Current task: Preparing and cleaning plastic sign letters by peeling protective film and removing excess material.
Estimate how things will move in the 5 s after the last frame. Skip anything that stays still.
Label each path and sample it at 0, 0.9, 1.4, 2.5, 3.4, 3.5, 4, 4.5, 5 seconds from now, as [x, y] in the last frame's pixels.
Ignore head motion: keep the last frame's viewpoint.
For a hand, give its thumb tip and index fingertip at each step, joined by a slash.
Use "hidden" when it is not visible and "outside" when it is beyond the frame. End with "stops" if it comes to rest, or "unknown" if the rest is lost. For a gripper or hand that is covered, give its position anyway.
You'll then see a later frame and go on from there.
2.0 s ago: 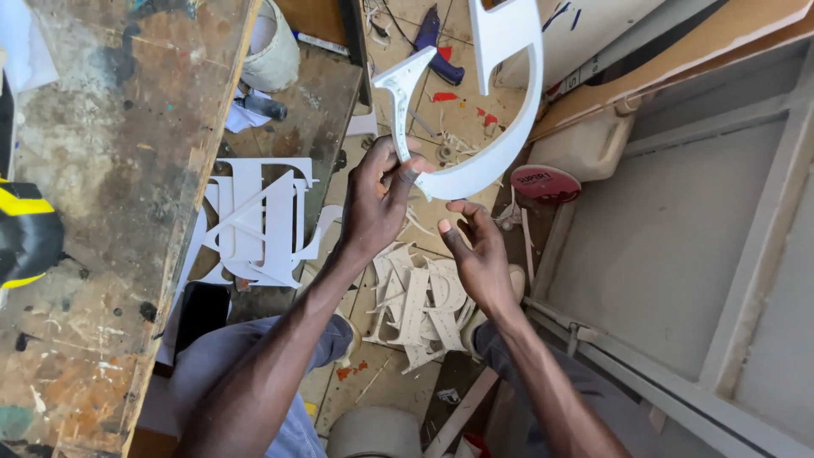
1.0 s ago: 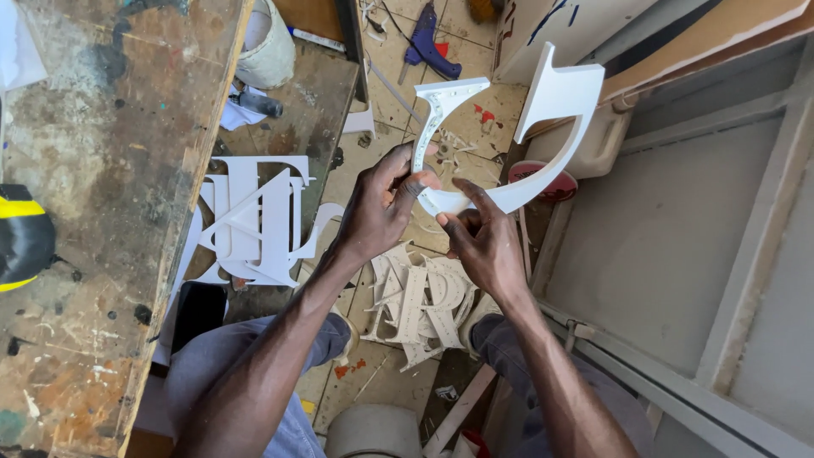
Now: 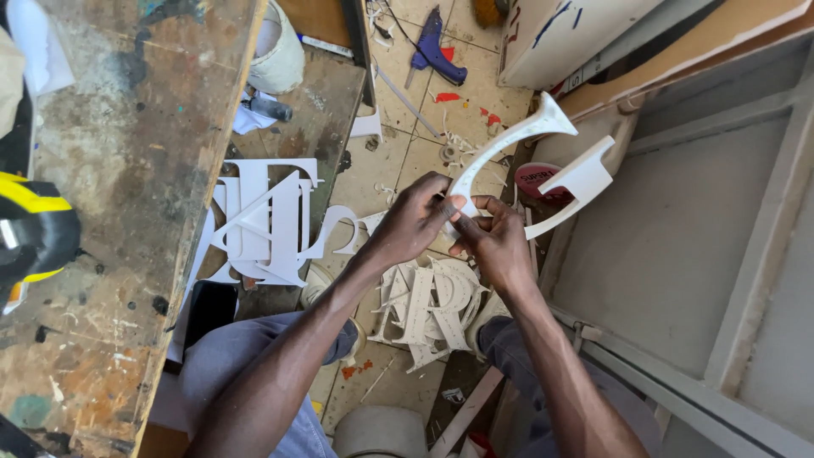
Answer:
white plastic letter G with LED strip: [463, 193] [443, 191] [445, 191] [445, 195] [447, 186] [444, 188] [434, 171] [419, 151] [422, 150]
left hand: [463, 198]/[459, 208] [431, 167]/[425, 193] [435, 170]/[432, 189] [435, 171]/[446, 175] [453, 182]/[453, 197] [453, 174]/[450, 191] [439, 181]/[440, 185] [422, 159]/[420, 164] [427, 159]/[425, 164]
right hand: [448, 214]/[455, 207] [437, 222]/[441, 219] [447, 221]/[449, 218] [445, 219]/[460, 204] [446, 215]/[453, 199] [453, 214]/[455, 193] [456, 216]/[464, 184] [445, 221]/[440, 215] [448, 212]/[447, 216]

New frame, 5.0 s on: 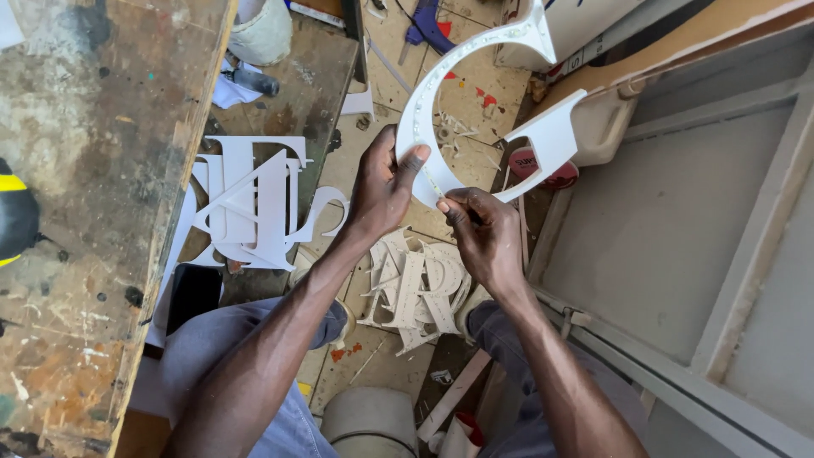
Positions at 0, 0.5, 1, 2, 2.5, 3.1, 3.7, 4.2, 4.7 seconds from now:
white plastic letter G with LED strip: [417, 135] [416, 134] [420, 147] [446, 150] [443, 143] [412, 117] [424, 120] [430, 128] [437, 132]
left hand: [422, 145]/[420, 149] [424, 145]/[424, 149] [438, 165]/[435, 147] [446, 163]/[447, 145] [440, 179]/[439, 173] [424, 149]/[416, 137] [434, 150]/[426, 140] [437, 158]/[430, 146] [442, 170]/[436, 155]
right hand: [443, 201]/[442, 204] [445, 208]/[429, 188] [448, 212]/[432, 192] [440, 217]/[447, 209] [448, 211]/[470, 176] [443, 206]/[442, 204] [447, 203]/[460, 180] [447, 209]/[452, 194] [450, 207]/[450, 192]

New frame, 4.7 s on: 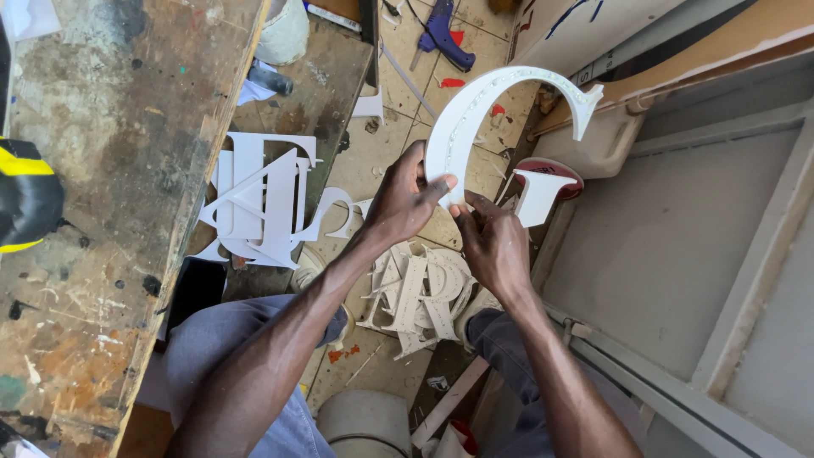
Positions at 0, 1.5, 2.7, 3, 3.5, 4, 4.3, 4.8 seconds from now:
white plastic letter G with LED strip: [450, 137] [407, 61] [433, 94] [437, 96] [432, 90] [456, 102] [482, 108] [485, 97]
left hand: [454, 175]/[448, 160] [413, 127]/[414, 117] [433, 148]/[433, 130] [436, 153]/[434, 129] [431, 155]/[424, 119] [443, 160]/[444, 110] [457, 169]/[465, 131] [460, 178]/[461, 178]
right hand: [459, 212]/[459, 197] [473, 223]/[473, 189] [465, 205]/[440, 180] [467, 208]/[445, 181] [457, 205]/[452, 183] [455, 204]/[452, 189] [455, 207]/[449, 196] [461, 202]/[452, 186]

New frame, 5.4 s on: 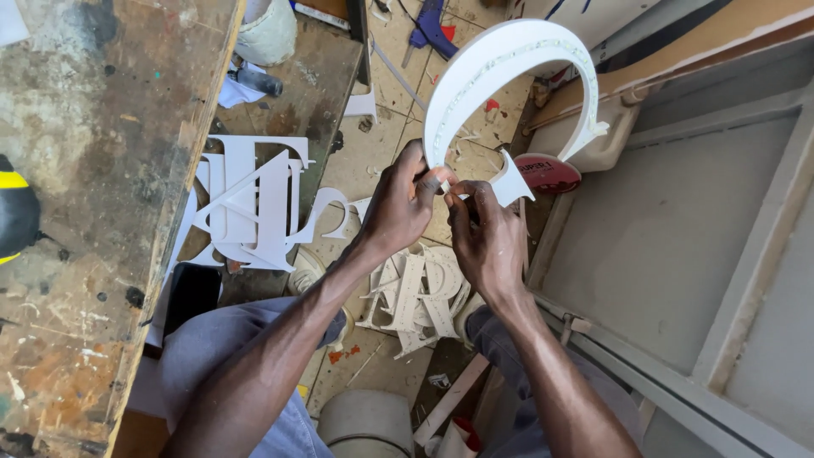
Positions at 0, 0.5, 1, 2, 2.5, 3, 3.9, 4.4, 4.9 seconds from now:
white plastic letter G with LED strip: [468, 74] [453, 78] [477, 77] [454, 49] [450, 51] [452, 53] [439, 49] [505, 40] outside
left hand: [444, 166]/[445, 163] [441, 160]/[445, 151] [450, 169]/[456, 168] [427, 157]/[429, 120] [423, 152]/[427, 122] [430, 158]/[434, 125] [410, 145]/[405, 98] [448, 173]/[460, 146] [424, 140]/[439, 131]
right hand: [455, 201]/[454, 196] [456, 203]/[454, 193] [455, 202]/[470, 173] [448, 209]/[442, 187] [451, 211]/[431, 194] [453, 214]/[431, 196] [459, 217]/[457, 178] [486, 181]/[483, 176] [426, 210]/[418, 183]

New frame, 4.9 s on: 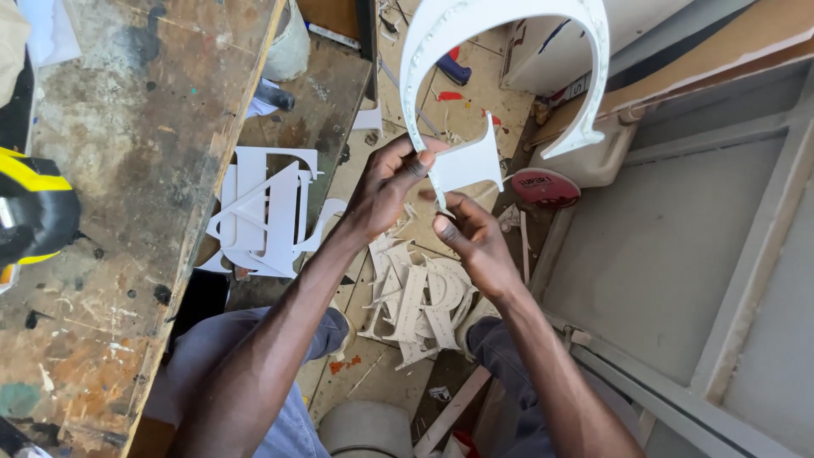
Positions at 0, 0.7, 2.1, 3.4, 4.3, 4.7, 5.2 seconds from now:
white plastic letter G with LED strip: [458, 18] [378, 11] [441, 39] [495, 43] [528, 55] [550, 72] [551, 101]
left hand: [431, 153]/[445, 145] [411, 151]/[424, 137] [455, 182]/[461, 167] [460, 194]/[455, 142] [459, 195]/[462, 165] [460, 197]/[471, 162] [452, 201]/[462, 155]
right hand: [433, 219]/[425, 194] [498, 236]/[506, 201] [486, 197]/[494, 204] [476, 204]/[480, 203] [477, 212]/[470, 213] [476, 212]/[489, 211] [466, 217]/[476, 220]

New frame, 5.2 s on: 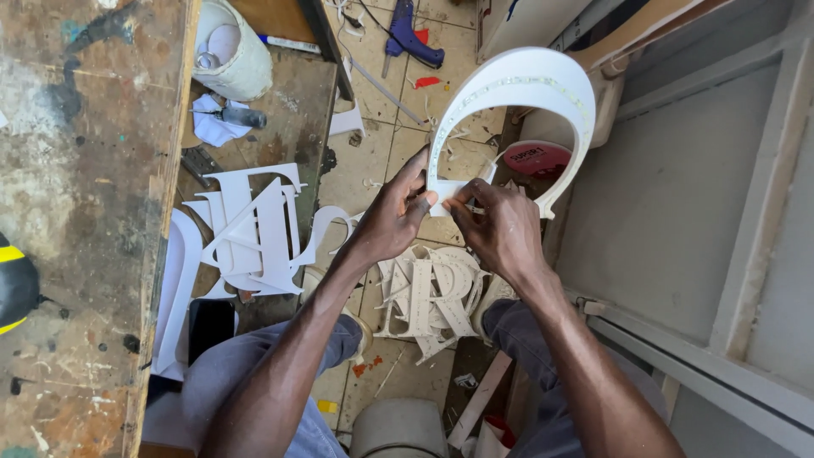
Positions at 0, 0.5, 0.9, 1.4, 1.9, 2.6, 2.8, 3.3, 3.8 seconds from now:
white plastic letter G with LED strip: [514, 74] [514, 84] [524, 72] [489, 73] [472, 94] [393, 117] [391, 113] stops
left hand: [431, 194]/[434, 145] [432, 194]/[425, 141] [419, 177]/[414, 124] [439, 206]/[423, 156] [451, 220]/[452, 186] [430, 226]/[430, 218] [427, 225]/[425, 218] [429, 219]/[426, 196] [431, 229]/[433, 201]
right hand: [447, 208]/[458, 209] [449, 213]/[456, 211] [463, 202]/[467, 195] [456, 210]/[450, 201] [467, 214]/[468, 212] [457, 213]/[457, 211] [464, 213]/[464, 212] [452, 228]/[456, 221] [453, 222]/[451, 215]

